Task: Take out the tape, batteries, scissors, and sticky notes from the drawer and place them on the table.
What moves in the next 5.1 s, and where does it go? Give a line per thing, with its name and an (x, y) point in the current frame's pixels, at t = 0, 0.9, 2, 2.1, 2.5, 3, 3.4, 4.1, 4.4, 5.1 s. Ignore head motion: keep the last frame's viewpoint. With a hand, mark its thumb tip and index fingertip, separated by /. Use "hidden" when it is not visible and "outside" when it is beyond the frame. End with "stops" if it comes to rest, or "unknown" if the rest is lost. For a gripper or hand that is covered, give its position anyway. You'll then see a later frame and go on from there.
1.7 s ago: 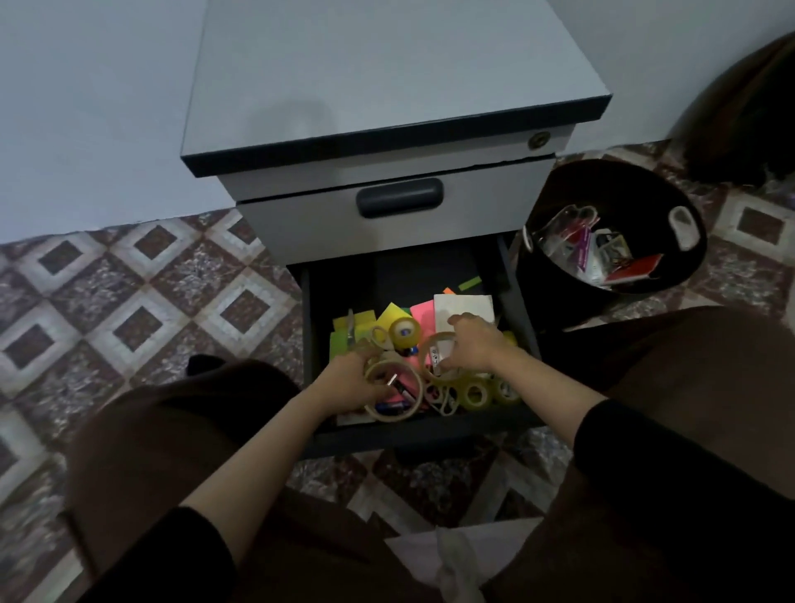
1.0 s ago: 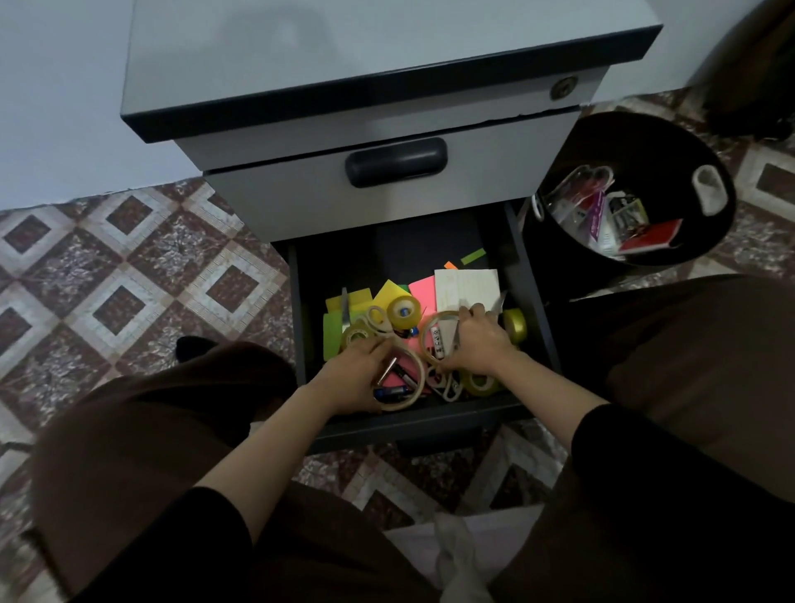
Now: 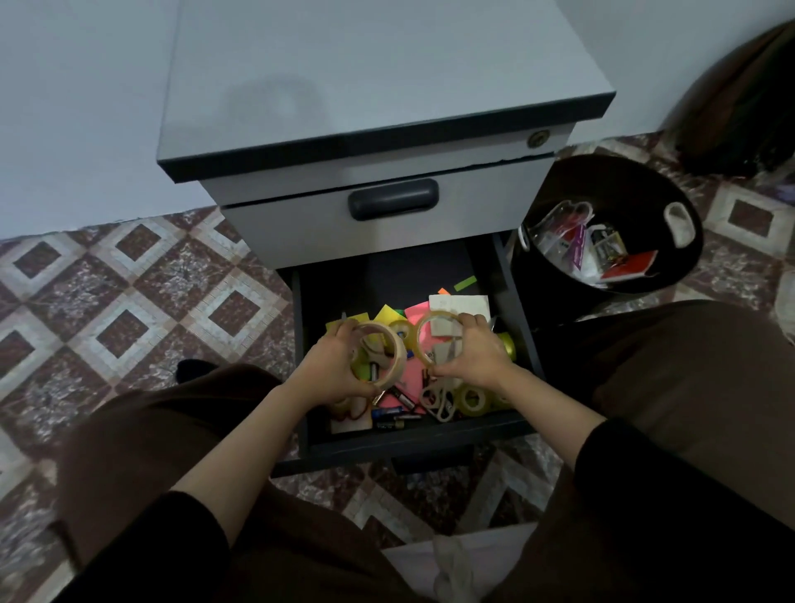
wide cream masking tape roll: (376, 356) (280, 159) (254, 5) (248, 13) stops
large thin yellow tape roll: (440, 339) (425, 91) (368, 19) (362, 17) outside outside outside outside outside outside
left hand: (386, 385)/(369, 317) (304, 194)/(249, 103) (273, 20)/outside (265, 41)/outside (236, 79)/(171, 46) (230, 76)/(173, 46) (228, 76)/(173, 45) (228, 75)/(173, 45) (227, 74)/(172, 44) (307, 234)/(312, 219)
right hand: (425, 366)/(455, 312) (393, 133)/(446, 36) (339, 40)/(379, 12) (330, 35)/(374, 8) (245, 2)/outside (221, 10)/outside (222, 20)/outside (217, 20)/outside (213, 13)/outside (383, 206)/(374, 211)

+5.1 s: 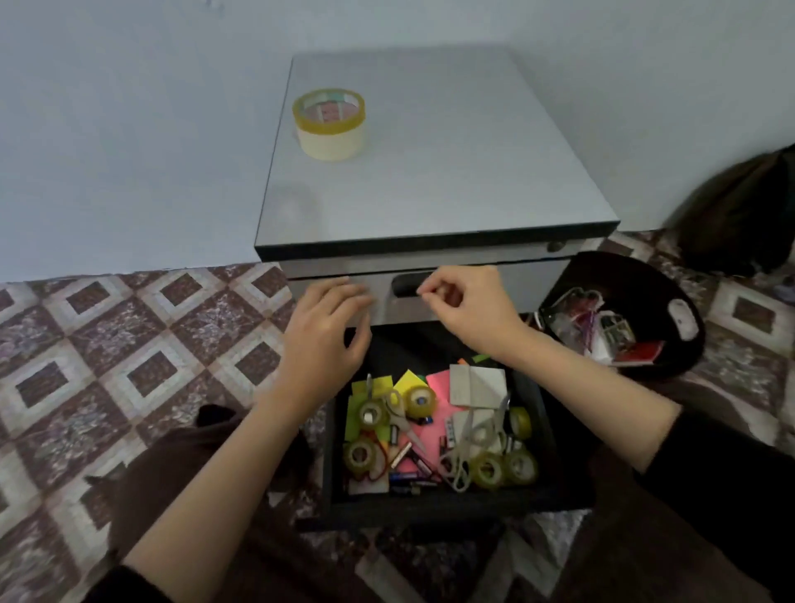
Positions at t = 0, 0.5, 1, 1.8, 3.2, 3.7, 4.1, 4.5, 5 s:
small yellow tape roll: (371, 414) (371, 414) (374, 414) (371, 403) (329, 182) (329, 172) stops
small yellow tape roll: (420, 400) (420, 400) (422, 400) (434, 395) (407, 193) (389, 196) (346, 206) (339, 207) (333, 211)
left hand: (366, 312)/(368, 299) (373, 415)/(373, 396) (373, 429)/(375, 387) (382, 413)/(375, 380) (341, 189)/(311, 141) (320, 196)/(300, 159) (301, 222)/(291, 192) (291, 225)/(286, 195) (291, 232)/(286, 201)
right hand: (428, 294)/(420, 297) (454, 401)/(451, 394) (421, 409)/(433, 382) (432, 407)/(436, 381) (395, 207)/(411, 172) (378, 206)/(397, 167) (331, 218)/(349, 178) (324, 220)/(343, 183) (330, 231)/(348, 173)

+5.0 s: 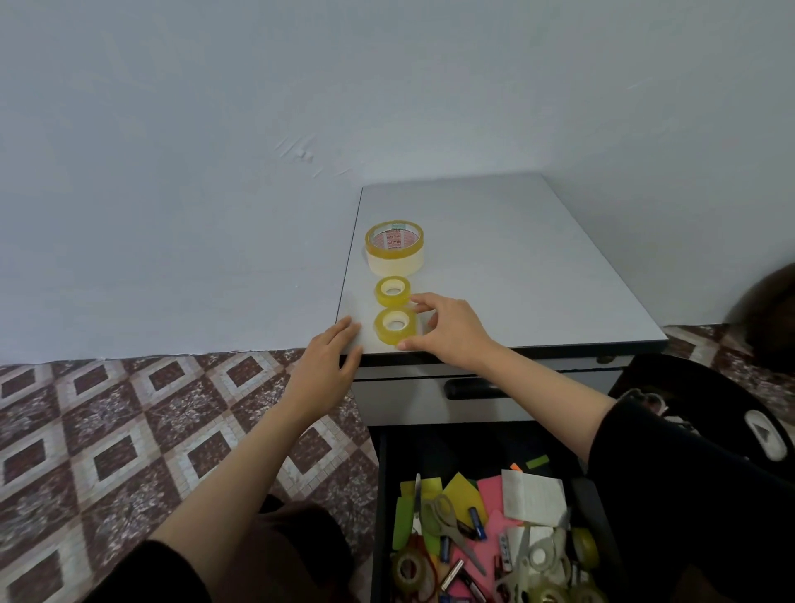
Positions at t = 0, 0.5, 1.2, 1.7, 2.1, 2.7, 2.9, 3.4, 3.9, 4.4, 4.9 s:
small yellow tape roll: (409, 569) (409, 569) (418, 570) (421, 564) (438, 501) (447, 344) (445, 312) (445, 324) stops
small yellow tape roll: (549, 594) (549, 594) (546, 599) (539, 588) (508, 507) (508, 345) (509, 315) (503, 315) (492, 321) stops
left hand: (359, 343)/(356, 315) (434, 482)/(426, 467) (419, 560)/(419, 541) (424, 558)/(416, 534) (445, 513)/(436, 463) (465, 360)/(442, 314) (464, 332)/(440, 268) (454, 336)/(445, 281) (449, 337)/(440, 285) (443, 339)/(436, 290) (481, 425)/(470, 405)
right hand: (393, 344)/(409, 293) (509, 448)/(505, 451) outside/(548, 580) (523, 595)/(538, 571) (498, 530)/(498, 483) (492, 360)/(498, 322) (494, 330)/(507, 286) (493, 329)/(501, 282) (481, 334)/(489, 284) (475, 337)/(488, 285) (554, 400)/(565, 405)

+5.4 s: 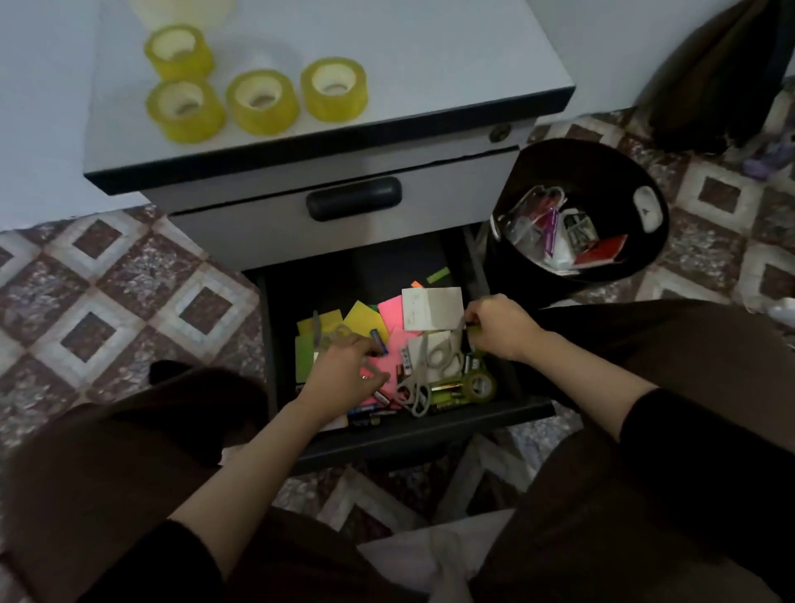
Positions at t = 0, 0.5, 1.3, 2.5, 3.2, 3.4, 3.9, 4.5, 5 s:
small yellow tape roll: (478, 385) (478, 385) (478, 385) (430, 318) outside outside outside (356, 0) (355, 0)
small yellow tape roll: (476, 338) (485, 320) (500, 290) (480, 265) outside outside (383, 41) stops
left hand: (387, 372)/(381, 350) (388, 367)/(381, 348) (466, 383)/(464, 353) (436, 340)/(424, 302) (311, 17)/outside outside outside (364, 17)/outside outside
right hand: (473, 330)/(468, 320) (466, 337)/(463, 331) (488, 306)/(492, 277) (470, 283)/(474, 244) (374, 20)/outside (377, 17)/outside (369, 69)/outside (401, 71)/outside (462, 38)/(461, 29)

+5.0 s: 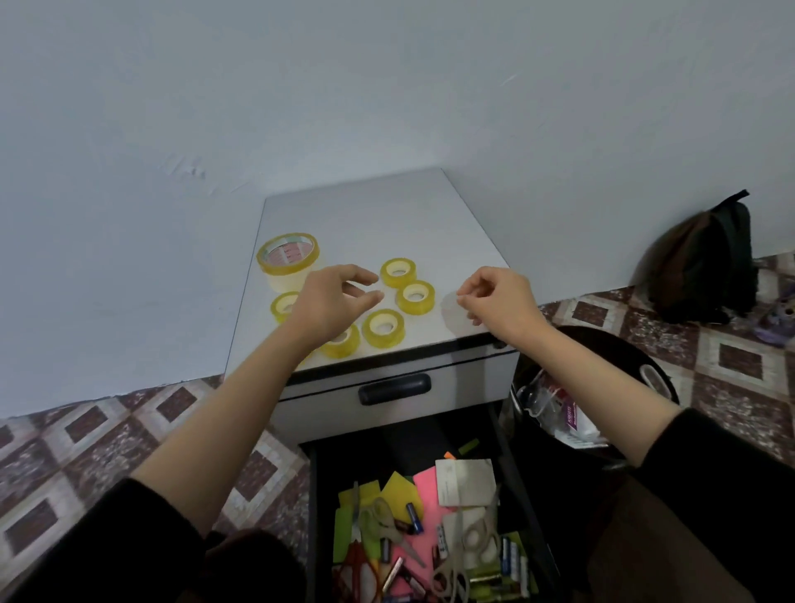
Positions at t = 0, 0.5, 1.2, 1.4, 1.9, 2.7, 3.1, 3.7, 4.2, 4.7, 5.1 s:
blue and silver battery: (385, 550) (385, 550) (385, 550) (385, 550) (385, 536) (383, 540) (378, 543) (381, 490) (324, 353) (324, 306) (329, 309)
pair of orange and blue batteries: hidden hidden (414, 516) (414, 516) (411, 511) (403, 506) (411, 502) (415, 466) (390, 364) (371, 288) (359, 292)
left hand: (381, 291)/(377, 280) (374, 474)/(374, 480) (379, 556)/(378, 548) (383, 548)/(385, 540) (391, 535)/(378, 540) (387, 543)/(381, 559) (379, 543)/(374, 545) (381, 492)/(384, 469) (328, 351)/(328, 327) (328, 292)/(324, 290) (338, 291)/(324, 295)
right hand: (464, 299)/(461, 299) (445, 450)/(440, 458) (425, 517)/(429, 519) (419, 518)/(430, 519) (406, 514)/(420, 512) (408, 509)/(411, 514) (410, 509)/(413, 508) (407, 478)/(400, 445) (379, 372)/(368, 347) (360, 291)/(358, 278) (345, 292)/(345, 282)

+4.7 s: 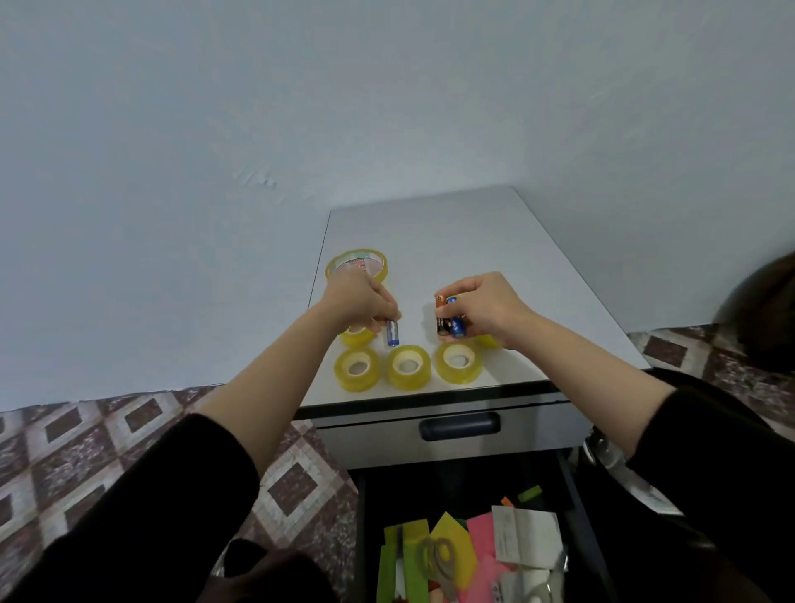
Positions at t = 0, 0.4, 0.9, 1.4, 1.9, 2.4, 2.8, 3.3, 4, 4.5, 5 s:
pair of orange and blue batteries: (448, 316) (430, 318) (415, 325) (395, 333) (394, 335) (392, 334) (402, 334) (402, 334) hidden hidden hidden
left hand: (398, 316)/(394, 313) (406, 315)/(390, 316) (349, 285)/(346, 279) (340, 306)/(333, 296) (341, 308)/(337, 299) (339, 307)/(336, 300) (329, 338)/(324, 322) (421, 512)/(425, 517) (443, 596)/(443, 595) outside outside
right hand: (435, 318)/(434, 304) (415, 316)/(415, 306) (397, 318)/(399, 311) (385, 327)/(387, 324) (395, 320)/(395, 324) (405, 317)/(404, 321) (416, 309)/(411, 314) (492, 460)/(492, 475) (549, 582)/(547, 583) outside outside

